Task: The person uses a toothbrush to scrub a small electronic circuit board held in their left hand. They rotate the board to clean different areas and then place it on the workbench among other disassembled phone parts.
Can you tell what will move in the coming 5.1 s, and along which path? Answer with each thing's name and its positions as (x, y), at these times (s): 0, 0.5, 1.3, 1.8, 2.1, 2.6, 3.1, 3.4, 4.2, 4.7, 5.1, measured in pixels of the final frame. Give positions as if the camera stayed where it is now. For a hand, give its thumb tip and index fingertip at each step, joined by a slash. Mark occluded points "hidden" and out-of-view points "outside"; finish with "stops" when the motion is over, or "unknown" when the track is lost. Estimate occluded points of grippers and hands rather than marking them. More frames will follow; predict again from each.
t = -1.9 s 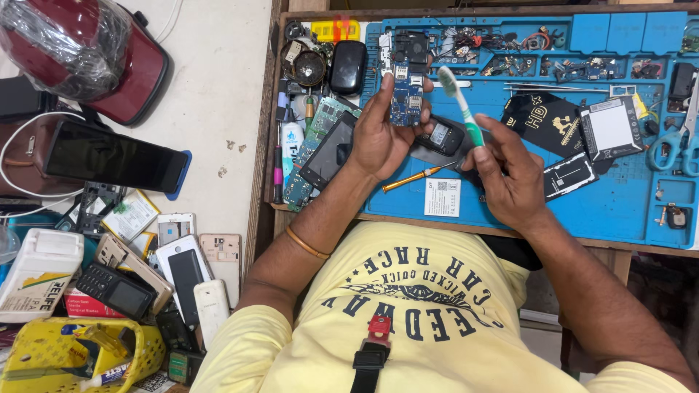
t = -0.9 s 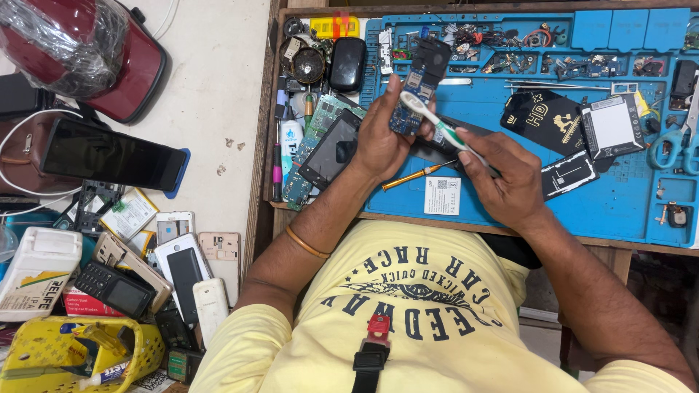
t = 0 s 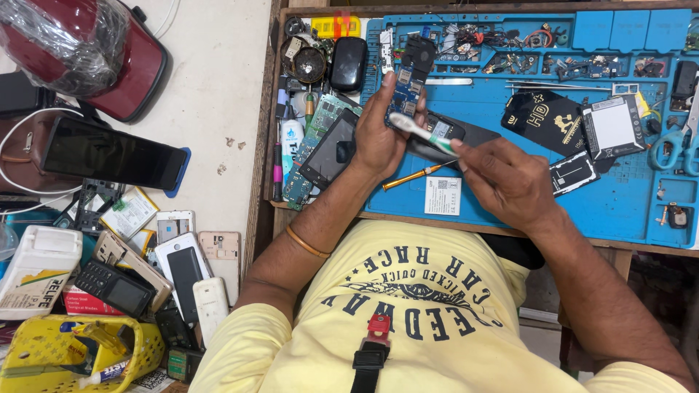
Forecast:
white and green toothbrush: (441, 143) (455, 130) (455, 137) (442, 151) (439, 151) (469, 118) (463, 123) (467, 137) (455, 142) (441, 145) (443, 127)
left hand: (385, 77)/(419, 87) (388, 81)/(419, 89) (390, 85)/(418, 91) (394, 82)/(424, 98) (393, 81)/(425, 97) (399, 81)/(427, 99) (395, 82)/(425, 97) (391, 83)/(419, 89) (385, 80)/(415, 89) (385, 83)/(415, 91) (384, 84)/(413, 85)
right hand: (462, 164)/(454, 144) (473, 153)/(468, 130) (474, 156)/(468, 140) (470, 165)/(462, 145) (469, 168)/(460, 146) (483, 141)/(481, 118) (478, 148)/(476, 124) (484, 150)/(478, 129) (476, 158)/(465, 137) (463, 165)/(450, 144) (460, 151)/(455, 126)

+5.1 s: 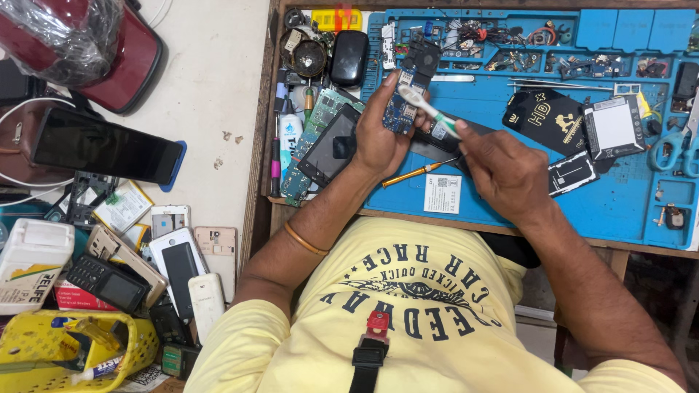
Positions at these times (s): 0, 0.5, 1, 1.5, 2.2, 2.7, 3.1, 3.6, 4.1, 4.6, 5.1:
blue phone circuit board: (412, 87) (407, 83) (404, 81) (414, 89) (409, 88) (410, 87) (425, 96) (396, 77) (403, 81) (410, 89) (400, 76)
white and green toothbrush: (446, 124) (437, 131) (452, 122) (456, 119) (459, 121) (464, 121) (461, 127) (431, 151) (458, 135) stops
left hand: (387, 80)/(416, 81) (382, 78)/(412, 75) (378, 74)/(409, 75) (393, 77)/(423, 84) (387, 77)/(417, 86) (386, 77)/(416, 91) (400, 87)/(428, 94) (370, 69)/(404, 74) (377, 73)/(408, 76) (386, 79)/(416, 85) (373, 71)/(408, 78)
right hand: (462, 149)/(458, 124) (457, 155)/(451, 129) (468, 148)/(461, 122) (471, 145)/(467, 119) (476, 145)/(471, 119) (482, 147)/(477, 119) (477, 151)/(473, 124) (451, 172)/(441, 146) (481, 154)/(474, 130) stops

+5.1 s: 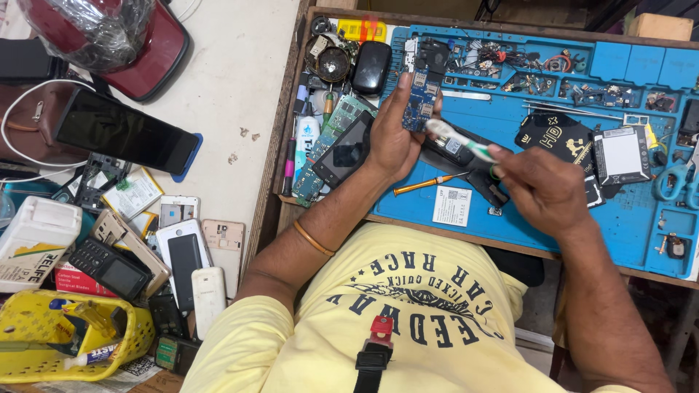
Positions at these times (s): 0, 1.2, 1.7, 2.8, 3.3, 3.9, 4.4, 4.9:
blue phone circuit board: (425, 86) (437, 96) (447, 101) (440, 101) (434, 99) (430, 95) (456, 106) (470, 126)
white and green toothbrush: (478, 150) (459, 147) (484, 127) (475, 134) (468, 143) (467, 151) (519, 107) (479, 116)
left hand: (400, 79)/(432, 89) (414, 84)/(458, 85) (423, 87)/(469, 89) (420, 87)/(465, 90) (413, 87)/(455, 89) (406, 85)/(429, 100) (431, 93)/(459, 113) (458, 121)/(488, 124)
right hand: (498, 170)/(491, 148) (476, 172)/(470, 147) (495, 151)/(497, 124) (488, 160)/(488, 134) (485, 166)/(480, 144) (482, 173)/(477, 148) (503, 148)/(504, 142) (467, 153)/(476, 143)

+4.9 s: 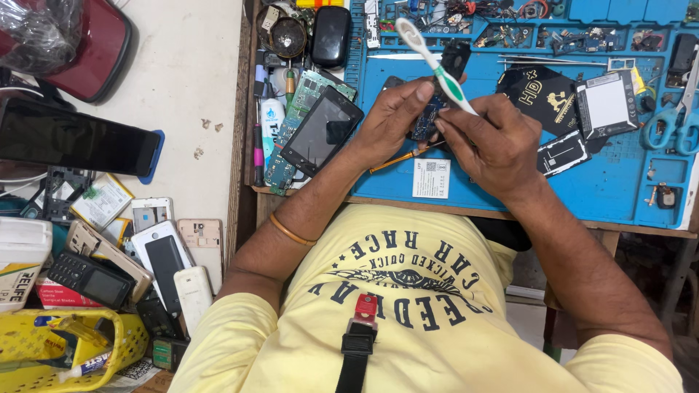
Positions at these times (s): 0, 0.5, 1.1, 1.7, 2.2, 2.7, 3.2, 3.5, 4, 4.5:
blue phone circuit board: (439, 93) (440, 91) (444, 95) (449, 100) (450, 102) (434, 88) (396, 60) (386, 62) (390, 64) (397, 71)
white and green toothbrush: (448, 81) (450, 79) (457, 68) (480, 71) (470, 76) (509, 59) (444, 100) (448, 99) (446, 98) (438, 95)
left hand: (424, 89)/(459, 88) (427, 90)/(461, 82) (429, 92)/(449, 112) (437, 98)/(464, 102) (434, 97)/(461, 105) (415, 71)/(460, 83) (371, 46)/(423, 44) (361, 47)/(410, 45) (365, 52)/(419, 51) (367, 55)/(427, 58)
right hand: (439, 123)/(447, 111) (445, 118)/(450, 107) (445, 126)/(450, 117) (458, 110)/(469, 103) (458, 112)/(468, 101) (487, 92)/(486, 85) (473, 125)/(457, 108) (479, 129)/(462, 104) (473, 128)/(459, 103) (455, 128)/(447, 102)

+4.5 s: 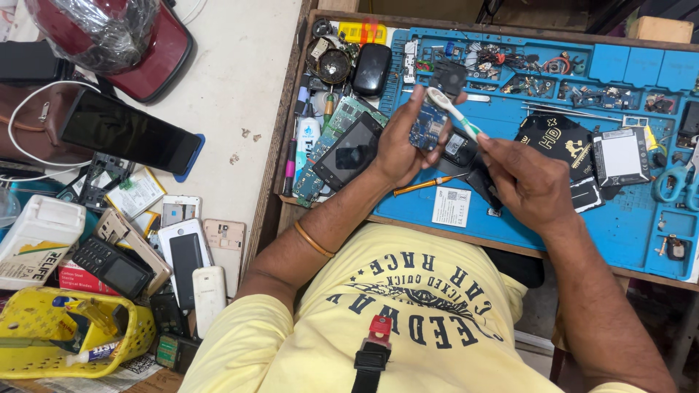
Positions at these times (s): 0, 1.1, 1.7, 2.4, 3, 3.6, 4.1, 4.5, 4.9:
blue phone circuit board: (437, 105) (442, 100) (504, 48) (484, 46) (495, 126) (499, 147) (488, 159) (483, 155) (480, 159)
white and green toothbrush: (472, 130) (480, 125) (520, 109) (495, 116) (634, 93) (547, 125) (549, 128) (547, 124) (543, 126)
left hand: (412, 88)/(464, 97) (416, 88)/(465, 78) (481, 32)/(536, 29) (459, 26)/(514, 29) (499, 102)/(495, 132) (466, 177)/(479, 124) (461, 174)/(471, 133) (452, 169)/(461, 132) (451, 173)/(461, 133)
right hand: (484, 161)/(480, 137) (491, 157)/(488, 134) (520, 141)/(530, 114) (506, 147)/(509, 120) (591, 140)/(589, 124) (545, 142)/(538, 139) (529, 158)/(529, 143) (500, 180)/(518, 146) (497, 184)/(513, 154)

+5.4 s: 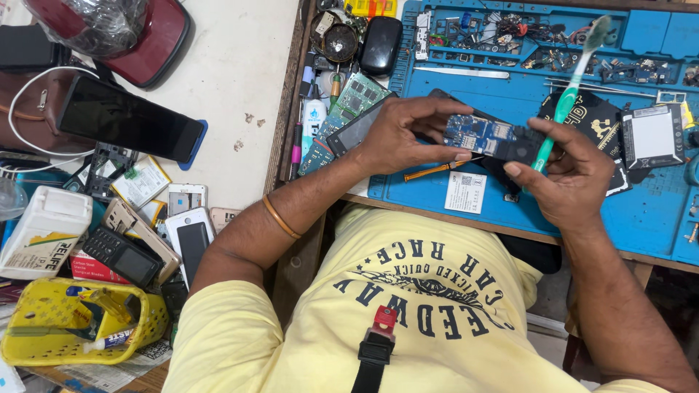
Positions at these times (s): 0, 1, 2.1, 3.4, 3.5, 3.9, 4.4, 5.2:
blue phone circuit board: (494, 139) (471, 96) (463, 86) (449, 78) (448, 84) (449, 85) (446, 111) (422, 130)
white and green toothbrush: (566, 100) (499, 134) (492, 142) (474, 145) (470, 144) (470, 140) (525, 119) (488, 137)
left hand: (461, 154)/(471, 111) (450, 125)/(444, 81) (444, 116)/(442, 77) (441, 119)/(424, 83) (450, 116)/(433, 87) (450, 119)/(428, 91) (429, 111)/(426, 82) (427, 85)/(467, 88)
right hand: (514, 163)/(535, 128) (506, 154)/(511, 128) (505, 162)/(505, 143) (481, 170)/(486, 147) (477, 169)/(481, 147) (479, 167)/(485, 143) (525, 144)/(537, 120) (497, 156)/(496, 139)

